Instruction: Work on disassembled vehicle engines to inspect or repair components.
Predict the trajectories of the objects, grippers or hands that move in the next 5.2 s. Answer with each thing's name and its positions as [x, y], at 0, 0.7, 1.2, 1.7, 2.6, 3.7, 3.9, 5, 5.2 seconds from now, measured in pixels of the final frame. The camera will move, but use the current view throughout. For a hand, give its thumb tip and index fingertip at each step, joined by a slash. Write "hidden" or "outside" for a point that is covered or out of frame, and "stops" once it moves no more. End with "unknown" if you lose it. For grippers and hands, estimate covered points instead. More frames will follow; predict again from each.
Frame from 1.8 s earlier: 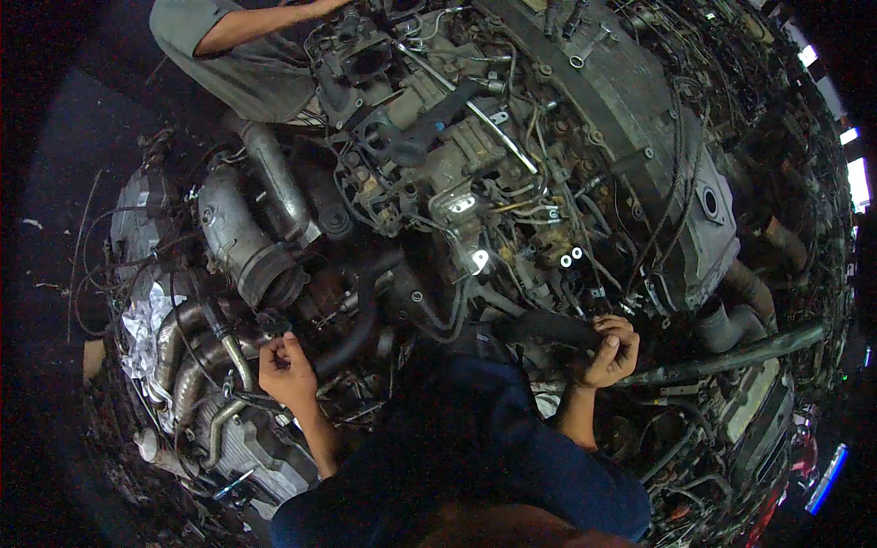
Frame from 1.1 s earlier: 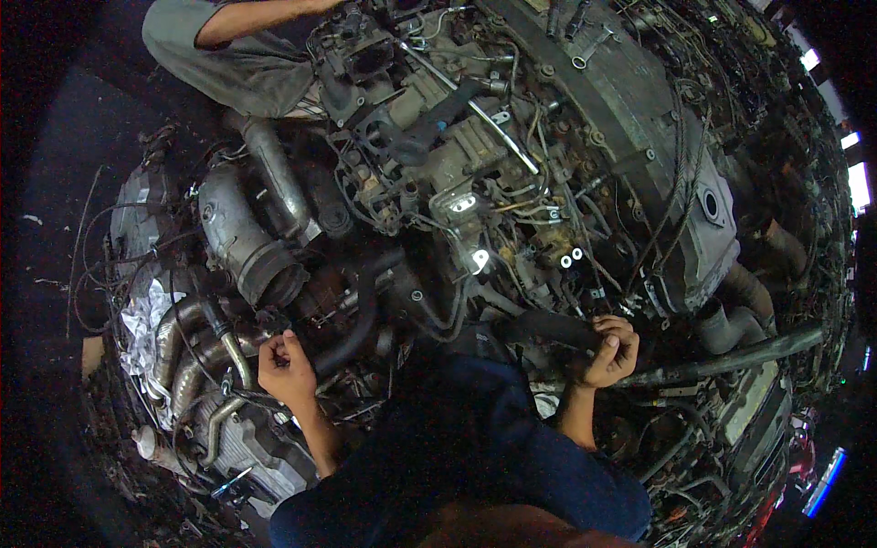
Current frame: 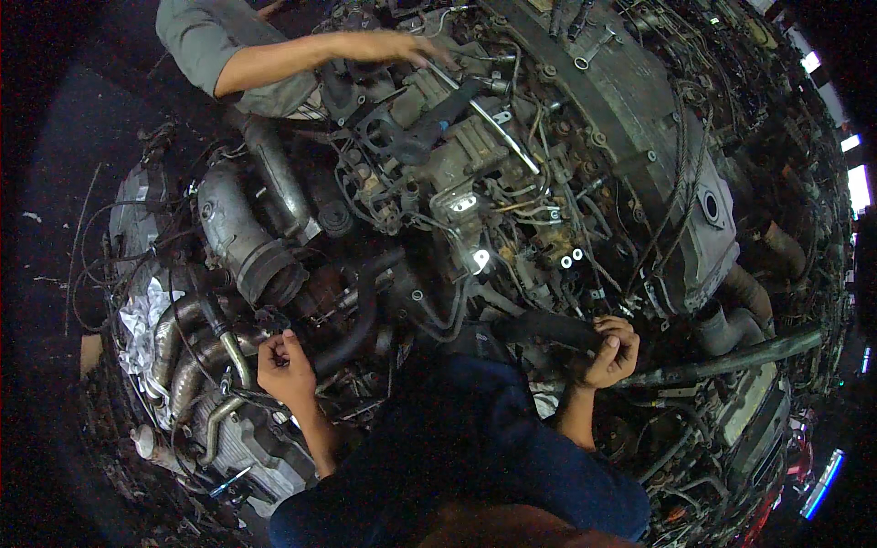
right hand: [614, 335]/[606, 335] [615, 335]/[607, 336] [614, 335]/[606, 335] [613, 335]/[605, 335] [610, 344]/[602, 344] [610, 353]/[598, 351] [610, 348]/[599, 348] [609, 338]/[601, 339] [610, 339]/[601, 339]

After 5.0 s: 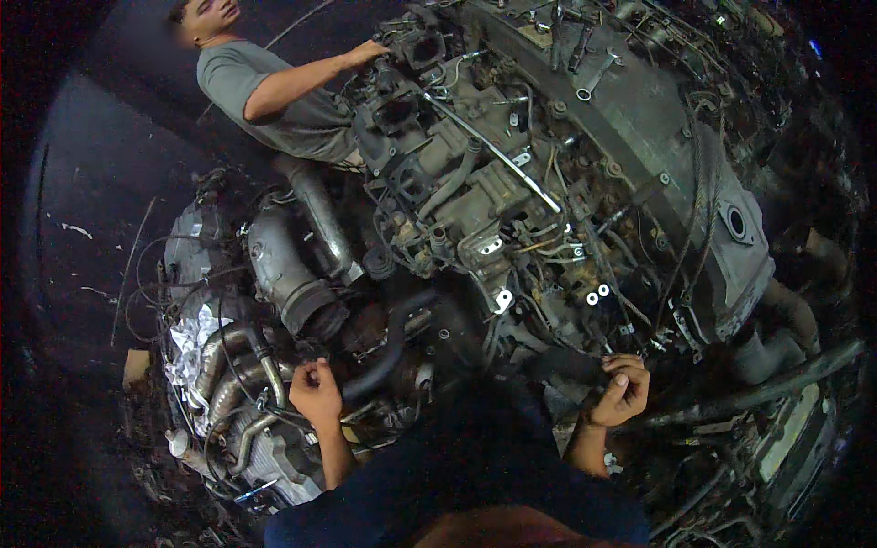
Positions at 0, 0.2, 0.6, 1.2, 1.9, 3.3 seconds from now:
right hand: [621, 373]/[615, 374] [622, 373]/[616, 374] [627, 371]/[621, 373] [637, 352]/[634, 343] [548, 316]/[563, 287] [633, 369]/[627, 369]

